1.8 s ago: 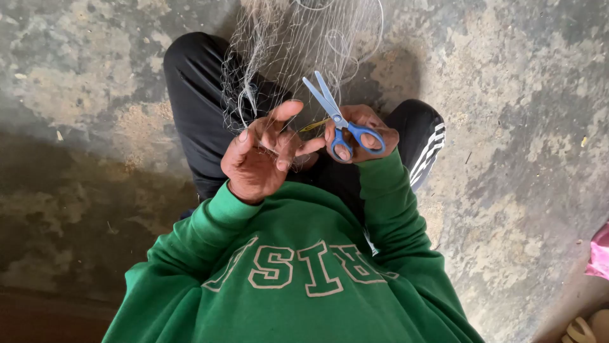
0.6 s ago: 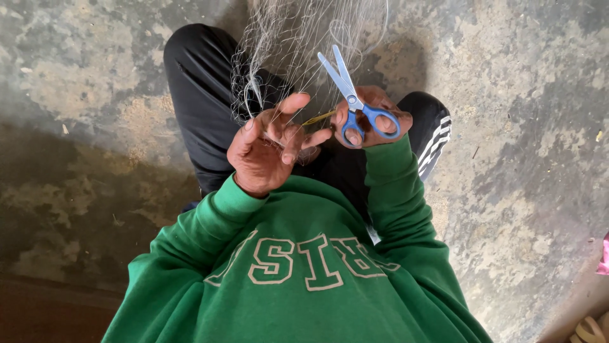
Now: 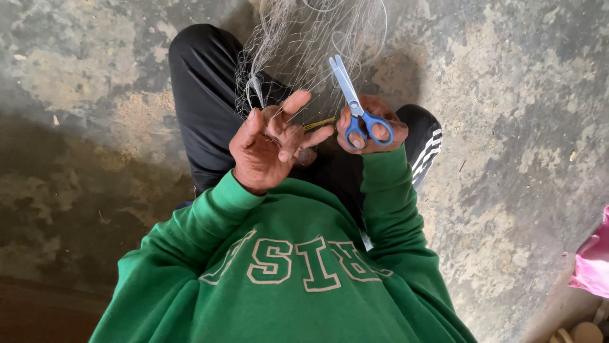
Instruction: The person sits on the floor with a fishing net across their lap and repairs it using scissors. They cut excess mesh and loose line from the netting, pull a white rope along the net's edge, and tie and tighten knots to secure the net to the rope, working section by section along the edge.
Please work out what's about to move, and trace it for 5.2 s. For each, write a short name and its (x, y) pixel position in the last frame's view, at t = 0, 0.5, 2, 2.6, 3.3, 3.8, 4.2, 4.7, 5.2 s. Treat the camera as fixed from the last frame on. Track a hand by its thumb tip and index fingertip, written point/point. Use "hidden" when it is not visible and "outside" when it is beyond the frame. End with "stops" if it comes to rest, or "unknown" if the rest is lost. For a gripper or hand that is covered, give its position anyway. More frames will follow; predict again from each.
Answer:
blue-handled scissors: (356, 109) (366, 134) (338, 134) (338, 131) (334, 127) (349, 135) (392, 116) (407, 159) (375, 156)
fishing net with white rope: (293, 55) (277, 52) (274, 57) (276, 59) (277, 61) (278, 53) (320, 33) (344, 39) (366, 24)
left hand: (256, 110)/(276, 134) (246, 125)/(271, 142) (266, 137)/(280, 156) (267, 138)/(278, 158) (272, 141)/(278, 156) (240, 116)/(268, 136) (252, 128)/(270, 136) (273, 124)/(275, 128) (220, 53)/(323, 74)
right hand: (377, 132)/(341, 124) (371, 175)/(352, 133) (355, 146)/(353, 129) (355, 141)/(355, 131) (348, 139)/(353, 133) (365, 150)/(358, 132) (385, 160)/(378, 116) (403, 202)/(392, 165) (368, 196)/(373, 158)

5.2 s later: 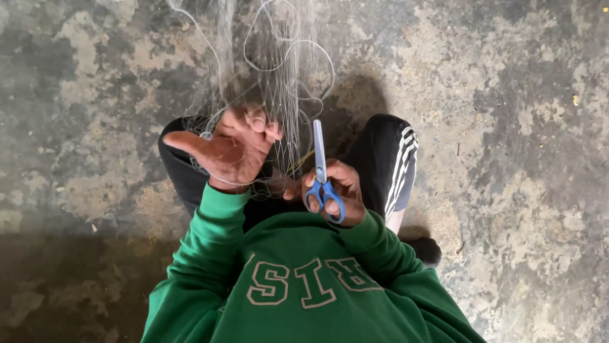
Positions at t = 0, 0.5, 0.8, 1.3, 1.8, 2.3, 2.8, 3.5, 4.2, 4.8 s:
blue-handled scissors: (321, 173) (329, 159) (327, 155) (322, 145) (324, 143) (325, 145) (327, 143) (336, 159) (312, 147) (309, 140)
fishing net with white rope: (265, 81) (248, 83) (248, 85) (245, 79) (237, 82) (237, 86) (236, 91) (221, 93) stops
left hand: (168, 140)/(244, 128) (141, 149)/(210, 134) (154, 143)/(226, 119) (165, 148)/(238, 136) (153, 143)/(211, 126) (151, 140)/(206, 126) (154, 139)/(206, 125) (154, 148)/(206, 139) (156, 154)/(214, 150) (156, 149)/(217, 147)
right hand: (328, 209)/(319, 175) (336, 190)/(321, 170) (335, 186)/(320, 167) (330, 171)/(313, 155) (331, 172)/(314, 154) (333, 172)/(317, 155) (334, 169)/(320, 152) (333, 187)/(330, 163) (320, 158)/(323, 139) (317, 151)/(320, 132)

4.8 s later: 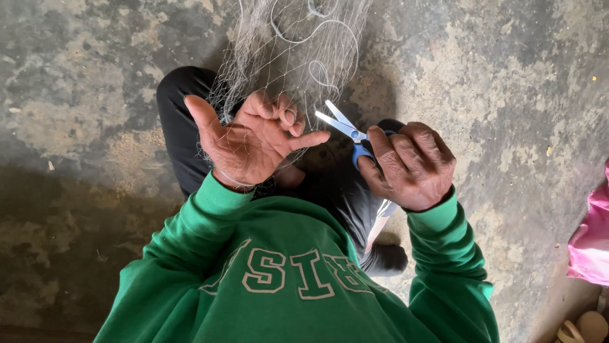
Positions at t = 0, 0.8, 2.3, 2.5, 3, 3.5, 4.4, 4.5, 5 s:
blue-handled scissors: (357, 135) (351, 120) (358, 158) (360, 151) (358, 147) (360, 147) (365, 144) (367, 142) (372, 138)
left hand: (190, 102)/(268, 119) (202, 108)/(282, 121) (212, 110)/(288, 120) (211, 111)/(288, 121) (212, 105)/(286, 115) (217, 102)/(291, 117) (226, 91)/(293, 114) (225, 91)/(291, 112) (218, 86)/(284, 109)
right hand: (362, 149)/(371, 130) (356, 132)/(366, 115) (372, 181)/(368, 147) (375, 171)/(372, 140) (373, 158)/(373, 136) (375, 160)/(377, 137) (380, 154)/(380, 135) (385, 152)/(384, 135) (383, 145)/(389, 125)

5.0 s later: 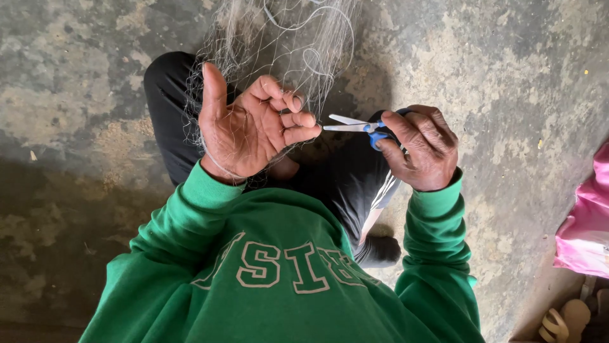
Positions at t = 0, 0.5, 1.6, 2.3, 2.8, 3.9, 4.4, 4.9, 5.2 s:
blue-handled scissors: (368, 128) (357, 132) (391, 135) (347, 159) (341, 157) (337, 164) (325, 154) (321, 161) (323, 162)
fishing net with white rope: (273, 50) (277, 51) (267, 51) (271, 60) (265, 61) stops
left hand: (207, 71)/(278, 96) (214, 77)/(285, 100) (197, 75)/(274, 88) (219, 87)/(288, 113) (207, 99)/(279, 118) (215, 87)/(272, 108) (214, 89)/(273, 110) stops
right hand: (379, 135)/(385, 115) (369, 135)/(374, 119) (384, 159)/(390, 125) (353, 185)/(353, 155) (349, 185)/(349, 152) (362, 178)/(337, 160) (349, 171)/(322, 156) (344, 177)/(320, 158) (346, 182)/(327, 160)

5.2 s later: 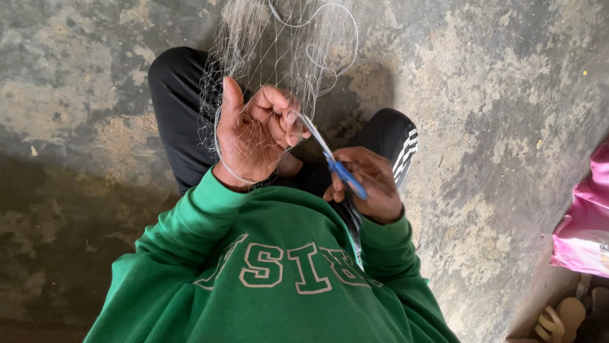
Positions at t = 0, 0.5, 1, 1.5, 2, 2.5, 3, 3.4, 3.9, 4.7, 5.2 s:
blue-handled scissors: (330, 158) (361, 150) (344, 137) (339, 138) (347, 142) (357, 144) (342, 137) (339, 132) (397, 158) (367, 155) (340, 123)
fishing net with white rope: (275, 57) (275, 58) (272, 55) (272, 55) (270, 54) (271, 52) (272, 55) (270, 54) (282, 27) (315, 19) (307, 12)
left hand: (224, 86)/(283, 105) (224, 86)/(283, 105) (219, 88)/(282, 103) (220, 89)/(282, 104) (218, 87)/(280, 103) (216, 87)/(281, 102) (228, 97)/(292, 104) (228, 95)/(292, 102) (214, 90)/(296, 113) (218, 89)/(315, 131) (221, 71)/(305, 121)
right hand: (353, 177)/(334, 155) (380, 168)/(380, 147) (362, 156)/(362, 136) (358, 156)/(357, 134) (374, 160)/(368, 144) (374, 167)/(378, 142) (361, 158)/(363, 138) (366, 150)/(358, 135) (406, 194)/(401, 137) (391, 191)/(345, 165) (371, 148)/(321, 143)

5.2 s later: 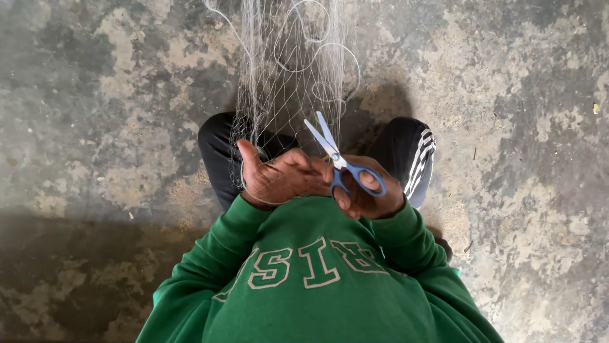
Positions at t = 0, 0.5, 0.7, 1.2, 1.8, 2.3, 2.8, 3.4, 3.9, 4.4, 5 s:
blue-handled scissors: (338, 160) (324, 150) (327, 146) (326, 145) (340, 152) (360, 158) (344, 160) (335, 142) (327, 134) (328, 132) (328, 164)
fishing net with white rope: (291, 86) (288, 88) (288, 89) (289, 91) (289, 90) (289, 91) (285, 91) stops
left hand: (240, 141)/(307, 167) (237, 147)/(307, 166) (237, 149)/(305, 169) (235, 151)/(305, 172) (233, 152)/(303, 172) (233, 149)/(301, 174) (232, 162)/(305, 169) (227, 162)/(301, 179) (228, 164)/(304, 181) (228, 163)/(304, 179) (242, 172)/(307, 163)
right hand: (366, 177)/(327, 178) (347, 163)/(327, 166) (351, 158)/(334, 164) (352, 157)/(331, 163) (363, 177)/(336, 169) (389, 180)/(350, 174) (371, 180)/(337, 171) (342, 157)/(345, 132) (341, 148)/(343, 129) (348, 146)/(344, 130) (329, 187)/(327, 162)

